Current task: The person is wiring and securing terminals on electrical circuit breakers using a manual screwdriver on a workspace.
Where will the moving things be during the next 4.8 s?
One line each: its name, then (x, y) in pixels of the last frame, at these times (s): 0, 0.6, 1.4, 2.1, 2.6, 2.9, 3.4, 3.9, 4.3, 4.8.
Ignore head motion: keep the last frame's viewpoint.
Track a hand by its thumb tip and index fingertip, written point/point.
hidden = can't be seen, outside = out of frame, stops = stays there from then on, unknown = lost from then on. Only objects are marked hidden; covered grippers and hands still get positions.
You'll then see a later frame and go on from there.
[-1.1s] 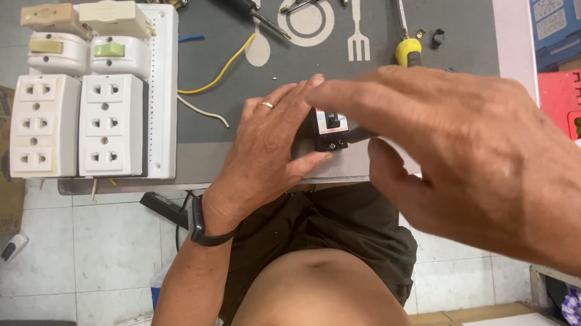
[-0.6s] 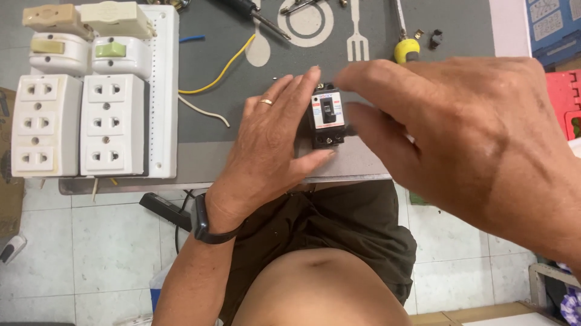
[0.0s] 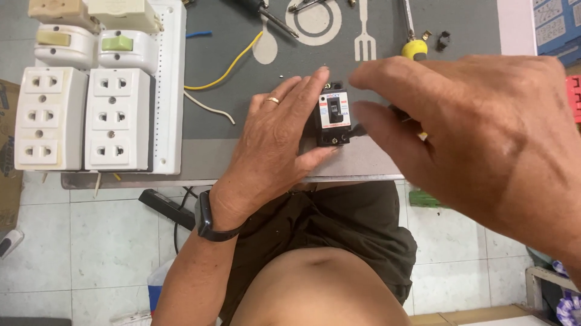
black circuit breaker with white label: (334, 113) (334, 114) (335, 113) (334, 114) (336, 115) (339, 116) (338, 120) (338, 120) (338, 122) outside
slim black screwdriver with blue cap: (392, 114) (383, 120) (382, 114) (383, 114) (402, 109) (411, 106) (425, 102) (389, 111) (376, 103) (377, 101)
left hand: (333, 155)/(322, 74) (332, 156)/(322, 76) (333, 154)/(328, 77) (333, 156)/(326, 79) (349, 149)/(343, 101) (351, 111)/(343, 115) outside (301, 135)/(310, 53) (337, 159)/(359, 76) outside
right hand: (364, 106)/(349, 82) (358, 118)/(331, 83) (356, 118)/(336, 76) (400, 119)/(331, 63) unknown

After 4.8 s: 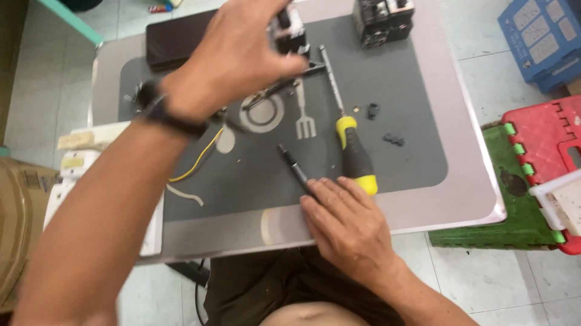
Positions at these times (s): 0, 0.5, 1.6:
black circuit breaker with white label: (290, 32) (338, 17) (332, 40)
slim black screwdriver with blue cap: (300, 176) (300, 174) (298, 188)
left hand: (299, 64)/(288, 23) (314, 31)/(302, 11) (238, 243)/(235, 220)
right hand: (305, 208)/(304, 201) (311, 210)/(308, 202) (448, 171)/(439, 162)

